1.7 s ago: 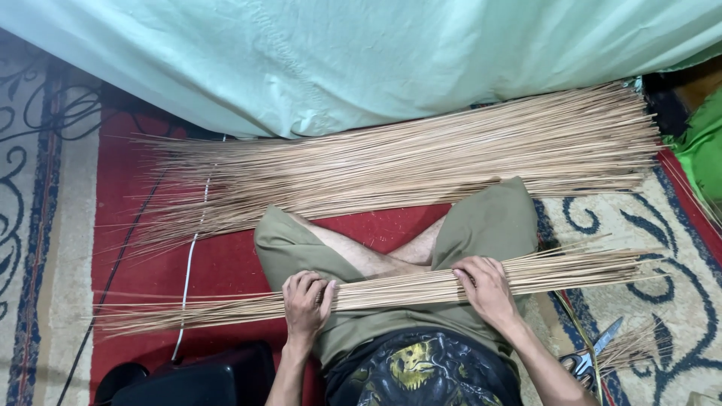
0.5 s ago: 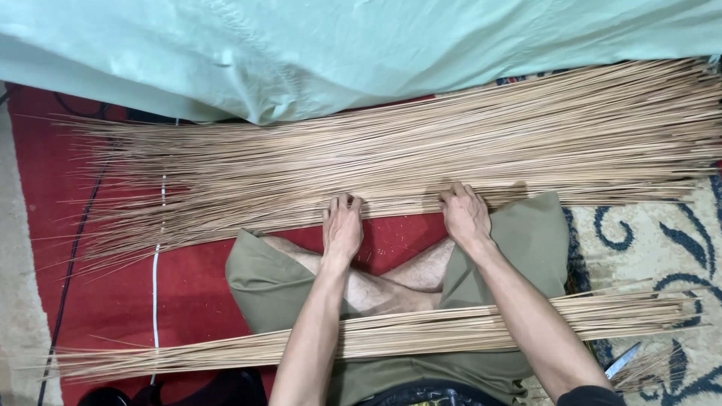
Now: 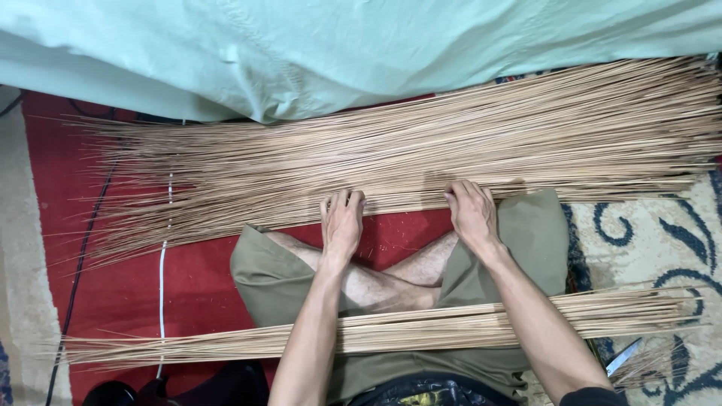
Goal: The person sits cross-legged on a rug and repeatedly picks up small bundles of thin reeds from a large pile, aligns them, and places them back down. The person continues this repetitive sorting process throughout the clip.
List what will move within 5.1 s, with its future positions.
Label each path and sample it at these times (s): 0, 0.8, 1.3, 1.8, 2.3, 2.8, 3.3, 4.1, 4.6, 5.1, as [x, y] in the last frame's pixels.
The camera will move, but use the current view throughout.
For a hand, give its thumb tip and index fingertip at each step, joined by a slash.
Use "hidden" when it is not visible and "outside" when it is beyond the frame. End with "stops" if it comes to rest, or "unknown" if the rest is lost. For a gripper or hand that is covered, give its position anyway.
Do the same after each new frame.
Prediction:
single thin reed: [400, 193] [404, 311] hidden hidden hidden hidden hidden hidden hidden hidden
single thin reed: hidden hidden hidden hidden hidden [407, 231] [399, 314] hidden hidden hidden
left hand: [363, 204]/[361, 202] [344, 328]/[340, 321] [356, 292]/[352, 290] [364, 211]/[366, 205] [366, 204]/[367, 202] [363, 247]/[365, 241] [334, 328]/[338, 321] [348, 293]/[342, 292] [358, 209]/[361, 203] [363, 202]/[362, 198]
right hand: [447, 196]/[447, 195] [469, 305]/[466, 295] [461, 277]/[458, 272] [453, 197]/[450, 192] [450, 193]/[450, 192] [471, 227]/[468, 222] [463, 310]/[459, 303] [458, 272]/[455, 263] [441, 193]/[440, 188] [437, 189]/[438, 190]

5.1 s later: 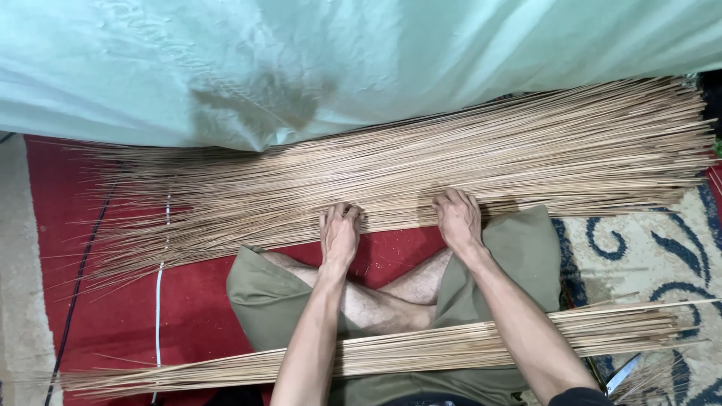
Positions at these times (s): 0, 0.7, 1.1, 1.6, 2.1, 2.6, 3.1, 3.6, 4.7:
small bundle of thin reeds: [395, 352] [395, 352] [397, 353] [393, 356] [393, 356] [393, 356] [393, 356] [393, 357] [387, 321]
left hand: [360, 220]/[359, 216] [337, 305]/[331, 299] [340, 356]/[337, 349] [353, 286]/[349, 281] [353, 225]/[355, 217] [356, 219]/[353, 217] [323, 327]/[315, 331] [329, 350]/[315, 363] [363, 306]/[348, 281]
right hand: [433, 206]/[435, 207] [486, 279]/[484, 270] [488, 329]/[486, 318] [462, 270]/[460, 264] [442, 214]/[441, 210] [448, 211]/[449, 208] [468, 315]/[463, 303] [447, 373]/[448, 330] [439, 270]/[439, 253]

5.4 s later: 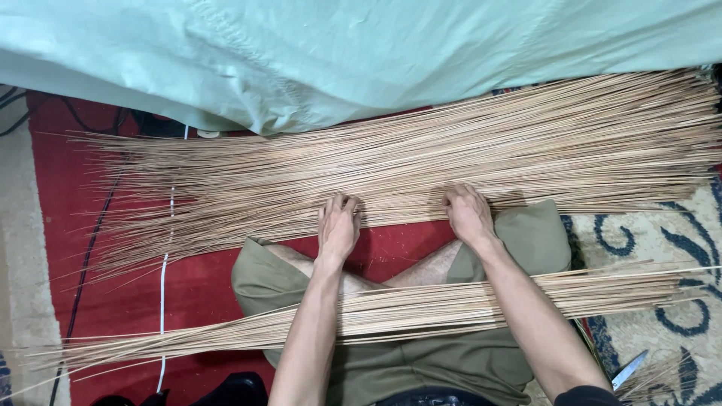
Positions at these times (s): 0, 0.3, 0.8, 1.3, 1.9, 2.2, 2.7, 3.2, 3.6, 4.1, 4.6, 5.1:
left hand: [358, 216]/[359, 205] [365, 209]/[363, 206] [340, 256]/[337, 253] [315, 315]/[309, 318] [355, 233]/[351, 225] [350, 219]/[350, 212] [354, 221]/[357, 214] [357, 210]/[355, 210] [357, 212]/[352, 212] [363, 211]/[357, 212] [353, 216]/[352, 190] [367, 218]/[361, 206]
right hand: [445, 209]/[447, 208] [449, 202]/[448, 198] [481, 233]/[479, 227] [471, 302]/[467, 291] [449, 222]/[448, 216] [449, 214]/[449, 210] [448, 212]/[450, 211] [448, 204]/[451, 201] [447, 203]/[448, 200] [451, 203]/[456, 191] [454, 196]/[458, 189] [465, 197]/[462, 185]

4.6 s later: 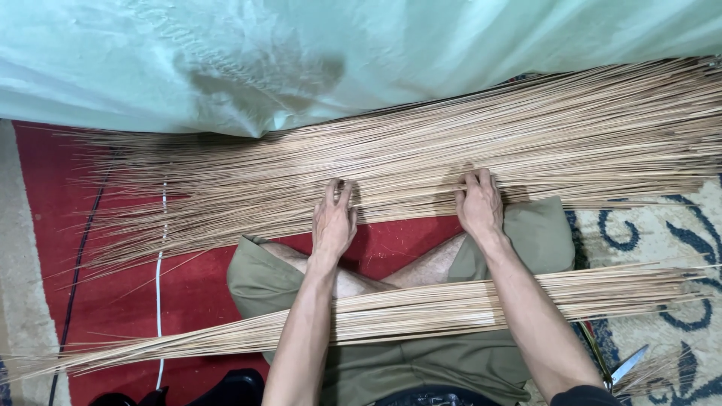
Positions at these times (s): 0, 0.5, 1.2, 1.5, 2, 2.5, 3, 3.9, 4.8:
left hand: [353, 213]/[352, 187] [367, 216]/[361, 203] [299, 302]/[276, 314] [300, 327]/[285, 331] [345, 345]/[320, 322] [361, 340]/[344, 322] [361, 262]/[348, 243] [359, 218]/[357, 210] [341, 222]/[340, 220]
right hand: [457, 192]/[462, 185] [469, 193]/[466, 181] [497, 267]/[492, 255] [484, 303]/[482, 291] [481, 320]/[489, 289] [467, 331]/[484, 294] [451, 230]/[449, 218] [445, 210]/[446, 207] [471, 202]/[471, 197]

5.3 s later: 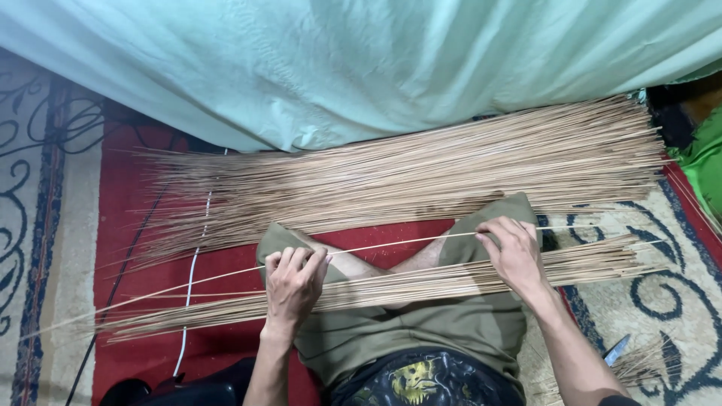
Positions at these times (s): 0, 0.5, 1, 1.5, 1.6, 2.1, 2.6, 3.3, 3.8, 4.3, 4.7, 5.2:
single thin reed: hidden hidden hidden hidden hidden hidden hidden [396, 210] [394, 267] hidden hidden hidden
left hand: [328, 256]/[327, 252] [334, 289]/[335, 285] [349, 261]/[345, 251] [371, 221]/[364, 209] [366, 214]/[360, 204] [365, 217]/[364, 210] [367, 209]/[365, 207] [358, 221]/[359, 218] [346, 277]/[346, 275] [345, 285]/[340, 284] [340, 273]/[337, 284] [359, 224]/[351, 221]
right hand: [477, 236]/[476, 231] [477, 272]/[476, 269] [463, 248]/[462, 243] [445, 214]/[444, 208] [445, 213]/[445, 207] [450, 211]/[448, 210] [446, 199]/[445, 199] [459, 207]/[459, 202] [462, 260]/[458, 258] [453, 275]/[449, 271] [443, 278]/[446, 268] [445, 215]/[442, 206]

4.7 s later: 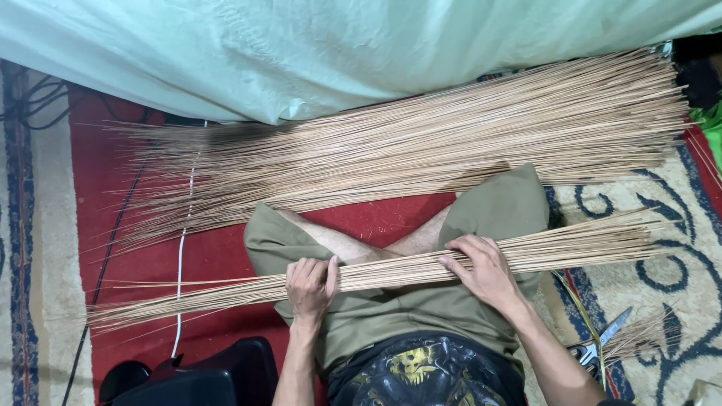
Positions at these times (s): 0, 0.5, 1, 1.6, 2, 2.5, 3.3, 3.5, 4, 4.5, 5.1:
left hand: [334, 259]/[331, 270] [353, 204]/[345, 200] [351, 193]/[351, 189] [354, 191]/[355, 190] [350, 180]/[353, 180] [314, 229]/[312, 229] [334, 273]/[330, 270] [338, 262]/[332, 259] [365, 196]/[361, 183] [361, 183]/[361, 178] [366, 175]/[366, 177]
right hand: [443, 260]/[446, 249] [446, 191]/[442, 181] [445, 187]/[444, 185] [442, 181]/[443, 181] [453, 173]/[450, 166] [469, 202]/[468, 198] [464, 257]/[461, 251] [461, 254]/[458, 245] [443, 178]/[440, 173] [444, 178]/[442, 175] [443, 173]/[442, 171]

